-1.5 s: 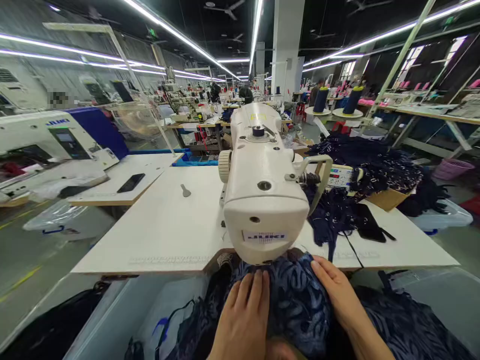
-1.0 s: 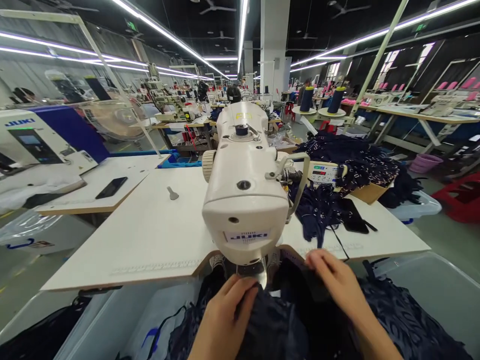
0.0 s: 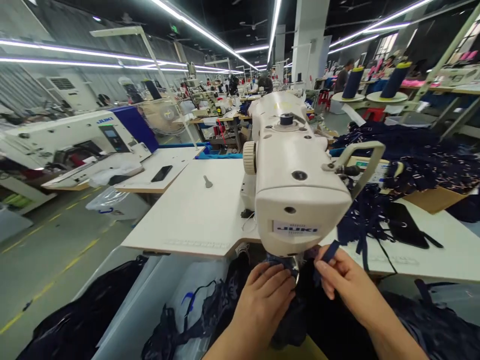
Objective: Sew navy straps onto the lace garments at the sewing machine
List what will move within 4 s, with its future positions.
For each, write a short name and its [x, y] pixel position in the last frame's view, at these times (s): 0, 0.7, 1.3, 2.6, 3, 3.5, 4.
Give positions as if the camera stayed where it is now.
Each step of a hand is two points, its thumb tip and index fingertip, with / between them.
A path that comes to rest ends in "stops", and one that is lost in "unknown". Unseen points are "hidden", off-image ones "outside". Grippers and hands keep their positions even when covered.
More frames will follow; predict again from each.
navy lace bra: [294, 318] [290, 320] [290, 319] [298, 312] [299, 311] [305, 310] [308, 305]
navy strap: [327, 257] [298, 258] [300, 257] [291, 262] [291, 262] hidden hidden
left hand: [293, 291]/[302, 281] [292, 289]/[298, 281] [291, 289]/[297, 279] [293, 287]/[297, 271] [295, 287]/[297, 272] [297, 281]/[291, 263] [299, 278]/[292, 261]
right hand: [316, 257]/[318, 261] [293, 257]/[302, 267] [296, 256]/[305, 266] [295, 253]/[296, 252] [295, 253]/[297, 253] [294, 245]/[288, 241] [295, 246]/[287, 242]

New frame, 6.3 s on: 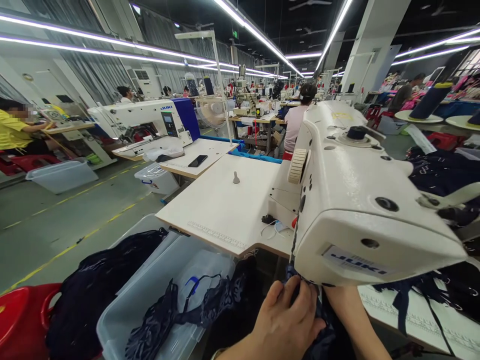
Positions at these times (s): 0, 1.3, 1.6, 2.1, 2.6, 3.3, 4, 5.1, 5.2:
navy lace bra: [330, 328] [312, 350] [306, 340] [320, 342] [323, 341] [343, 335] [289, 299] [301, 299] [301, 299]
left hand: [324, 318]/[316, 290] outside [297, 310]/[308, 290] [307, 311]/[313, 291] [308, 310]/[313, 289] outside/[315, 293] [252, 279]/[263, 262] [294, 310]/[308, 295] [293, 309]/[307, 294]
right hand: [311, 267]/[306, 264] [328, 342]/[317, 333] [317, 295]/[307, 284] [320, 284]/[320, 285] [320, 283]/[318, 277] [399, 337]/[400, 338] [343, 298]/[340, 293] [320, 286]/[308, 277] [319, 284]/[307, 277]

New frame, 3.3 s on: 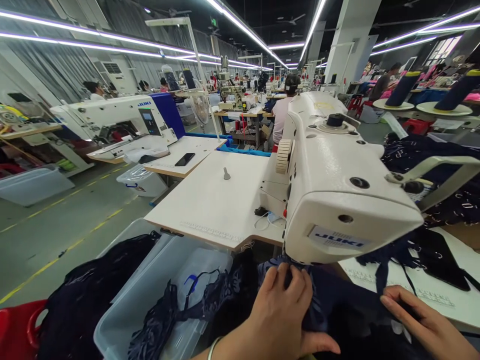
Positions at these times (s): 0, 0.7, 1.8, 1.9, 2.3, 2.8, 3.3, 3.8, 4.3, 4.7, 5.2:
navy lace bra: [334, 308] [284, 283] [295, 281] [295, 281] [297, 283] stops
left hand: outside/[307, 275] [248, 269]/[258, 252] [289, 292]/[301, 277] [288, 291]/[301, 276] [291, 292]/[302, 277] [293, 292]/[303, 276] stops
right hand: [381, 303]/[382, 303] [332, 275]/[330, 272] [311, 267]/[300, 261] [310, 266]/[300, 261] [310, 264]/[302, 267] [310, 266]/[301, 267] [311, 265]/[302, 268] [310, 266]/[303, 271] [311, 265]/[304, 275] [310, 265]/[305, 277] [309, 264]/[302, 269]

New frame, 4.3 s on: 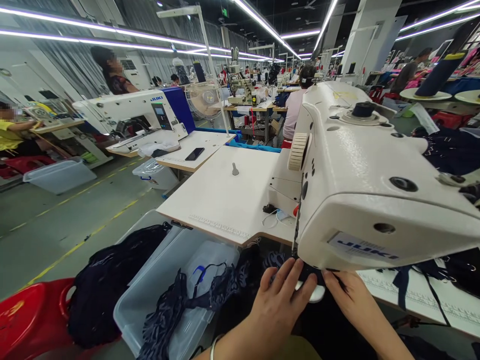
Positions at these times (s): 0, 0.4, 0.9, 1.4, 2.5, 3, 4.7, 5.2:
navy lace bra: [309, 282] [309, 283] [310, 283] [310, 282] [312, 282] [261, 304] [299, 309] [316, 313]
left hand: [304, 294]/[314, 278] [303, 296]/[315, 280] [304, 292]/[314, 278] [305, 295]/[314, 278] [310, 299]/[315, 278] [225, 255]/[231, 269] [197, 234]/[204, 231] [265, 265]/[261, 269]
right hand: [322, 268]/[314, 277] [321, 268]/[315, 279] [321, 267]/[312, 271] [321, 268]/[311, 265] [328, 270]/[325, 262] [311, 325]/[316, 327] [417, 344]/[404, 330] [391, 338]/[379, 311]

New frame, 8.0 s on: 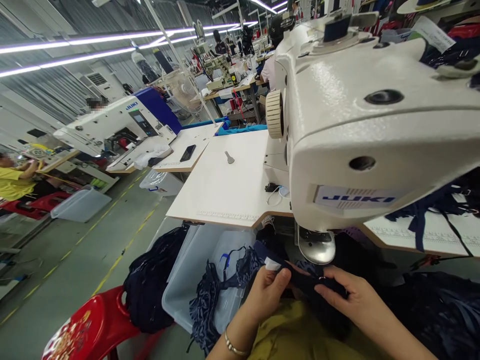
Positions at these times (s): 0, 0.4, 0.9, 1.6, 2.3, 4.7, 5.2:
navy lace bra: [306, 285] [309, 288] [309, 287] [315, 288] [325, 296] [306, 271] [346, 279]
left hand: [289, 271]/[299, 276] [290, 270]/[294, 272] [291, 276]/[295, 276] [295, 276]/[299, 279] [317, 301]/[329, 280] [203, 268]/[206, 271] [185, 235]/[180, 233]
right hand: [316, 285]/[314, 285] [320, 288]/[317, 282] [323, 294]/[320, 288] [323, 294]/[322, 294] [334, 263]/[335, 284] unknown

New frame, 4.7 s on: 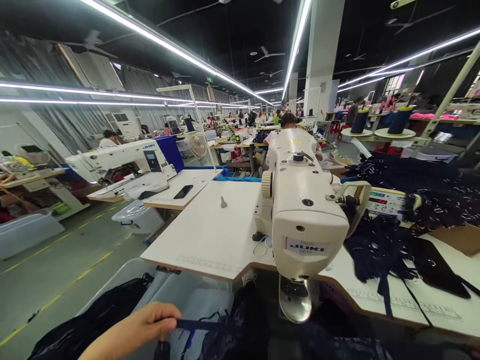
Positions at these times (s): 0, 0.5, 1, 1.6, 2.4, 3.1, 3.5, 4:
navy lace bra: [289, 338] [321, 336] [283, 347] [302, 359] outside outside outside outside
left hand: [179, 324]/[178, 333] [170, 279]/[165, 276] [200, 265]/[201, 266] [294, 325]/[296, 336] [297, 328]/[301, 334] [299, 337]/[305, 325] [308, 350]/[312, 344] [295, 336]/[296, 320]

